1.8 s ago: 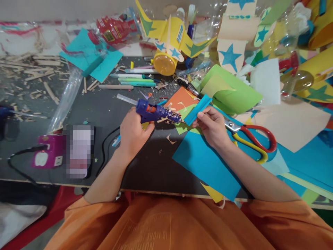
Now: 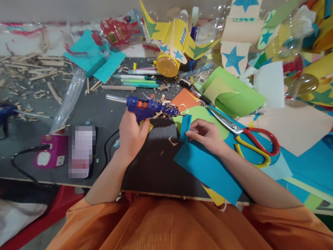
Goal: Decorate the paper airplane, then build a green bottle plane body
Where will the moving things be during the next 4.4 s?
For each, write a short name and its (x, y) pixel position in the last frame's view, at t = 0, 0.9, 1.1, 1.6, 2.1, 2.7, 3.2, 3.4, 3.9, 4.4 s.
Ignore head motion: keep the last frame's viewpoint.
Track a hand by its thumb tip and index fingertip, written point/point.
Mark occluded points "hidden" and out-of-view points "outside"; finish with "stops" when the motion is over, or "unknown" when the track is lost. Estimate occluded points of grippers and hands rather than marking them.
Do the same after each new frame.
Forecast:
dark blue hot glue gun: (145, 108) (155, 112) (154, 112) (105, 93) (116, 104) stops
folded blue paper strip: (185, 128) (201, 113) (201, 113) (201, 113) (201, 113) (197, 116) (196, 119) stops
left hand: (145, 118)/(139, 112) (148, 121)/(147, 120) (147, 121)/(146, 119) (115, 111)/(102, 100) (121, 116)/(106, 107) (194, 128)/(184, 105) (193, 131)/(186, 109) (192, 130)/(186, 110) (190, 129)/(185, 112) (191, 129)/(187, 114)
right hand: (182, 135)/(190, 134) (200, 117)/(204, 119) (201, 116)/(205, 118) (202, 116)/(204, 118) (201, 116)/(204, 118) (195, 120)/(195, 119) (193, 123)/(198, 125) stops

